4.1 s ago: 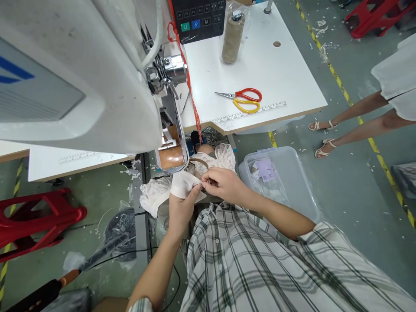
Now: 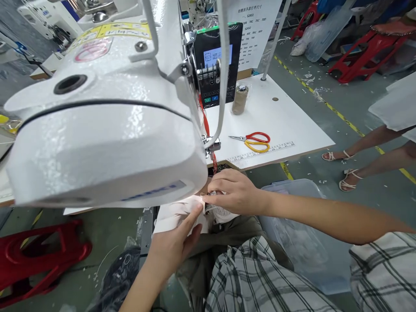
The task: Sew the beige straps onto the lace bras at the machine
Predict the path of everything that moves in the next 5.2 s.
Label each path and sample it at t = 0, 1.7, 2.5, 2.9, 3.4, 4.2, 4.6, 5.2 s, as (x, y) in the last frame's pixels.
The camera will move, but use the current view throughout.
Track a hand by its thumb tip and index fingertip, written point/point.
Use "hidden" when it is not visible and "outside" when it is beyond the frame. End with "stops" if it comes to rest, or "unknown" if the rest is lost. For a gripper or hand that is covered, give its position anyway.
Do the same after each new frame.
white lace bra with beige straps: (202, 211) (207, 206) (211, 205) (212, 208) (239, 215) (223, 213) (223, 212) (237, 210)
left hand: (195, 222)/(202, 203) (200, 213)/(193, 195) (203, 212)/(193, 193) (221, 224)/(192, 203) (225, 257)/(232, 235) (221, 232)/(220, 236) (216, 227)/(219, 233) (223, 222)/(219, 225)
right hand: (211, 195)/(203, 199) (192, 170)/(189, 165) (216, 172)/(213, 165) (216, 209)/(214, 196) (235, 231)/(233, 236) (222, 233)/(220, 225) (220, 226)/(216, 226) (260, 142)/(255, 138)

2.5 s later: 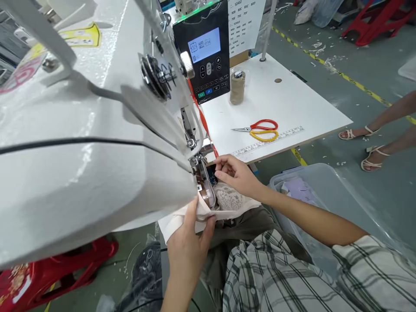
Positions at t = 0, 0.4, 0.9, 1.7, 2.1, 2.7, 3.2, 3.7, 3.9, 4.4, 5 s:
white lace bra with beige straps: (214, 206) (214, 211) (243, 217) (228, 214) (228, 212) (242, 210) (226, 216) (225, 217) (225, 218) (219, 221) (216, 223)
red and yellow scissors: (258, 130) (258, 130) (258, 130) (258, 130) (258, 130) (256, 133) (262, 227) (249, 228) (254, 229) (246, 234) (253, 221)
left hand: (207, 214)/(195, 196) (226, 226)/(193, 208) (231, 262)/(235, 240) (226, 234)/(227, 237) (222, 228)/(226, 233) (227, 225)/(225, 225) (215, 224)/(217, 227) (216, 228)/(217, 233) (215, 232)/(216, 234) (210, 229)/(211, 234) (203, 230)/(205, 242)
right hand: (215, 173)/(212, 165) (217, 214)/(216, 198) (239, 235)/(239, 238) (228, 234)/(226, 226) (226, 226)/(222, 227) (262, 133)/(257, 129) (266, 240)/(254, 228) (249, 239)/(239, 228) (254, 236)/(244, 226) (246, 245)/(235, 229) (250, 229)/(242, 219)

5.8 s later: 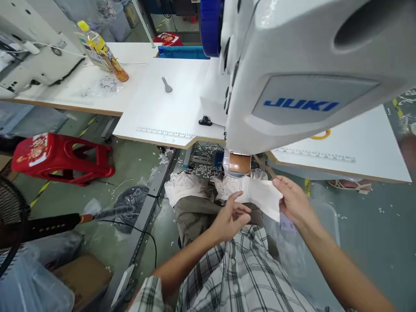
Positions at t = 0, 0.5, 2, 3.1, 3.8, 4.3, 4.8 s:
white lace bra with beige straps: (248, 191) (249, 193) (242, 174) (249, 174) (257, 176) (255, 174) (262, 188)
right hand: (266, 180)/(268, 184) (266, 177)/(264, 180) (257, 137)/(261, 141) (261, 139)/(259, 138) (268, 165)/(268, 165) (274, 168)/(271, 167) (270, 182)/(266, 184)

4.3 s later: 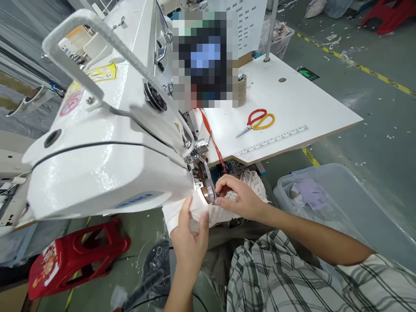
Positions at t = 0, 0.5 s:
white lace bra with beige straps: (208, 208) (222, 215)
left hand: (202, 211)/(189, 198) (240, 239)/(210, 213)
right hand: (213, 199)/(217, 193) (222, 208)/(224, 209)

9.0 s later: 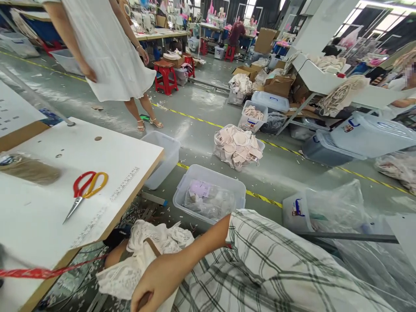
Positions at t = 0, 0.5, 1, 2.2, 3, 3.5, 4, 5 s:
white lace bra with beige straps: (146, 251) (152, 250) (153, 248) outside outside outside outside outside

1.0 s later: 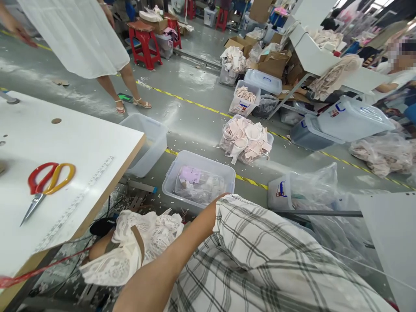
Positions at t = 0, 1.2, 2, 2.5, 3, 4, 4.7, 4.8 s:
white lace bra with beige straps: (133, 248) outside outside outside hidden outside outside outside
left hand: (205, 194)/(208, 198) outside outside outside unknown

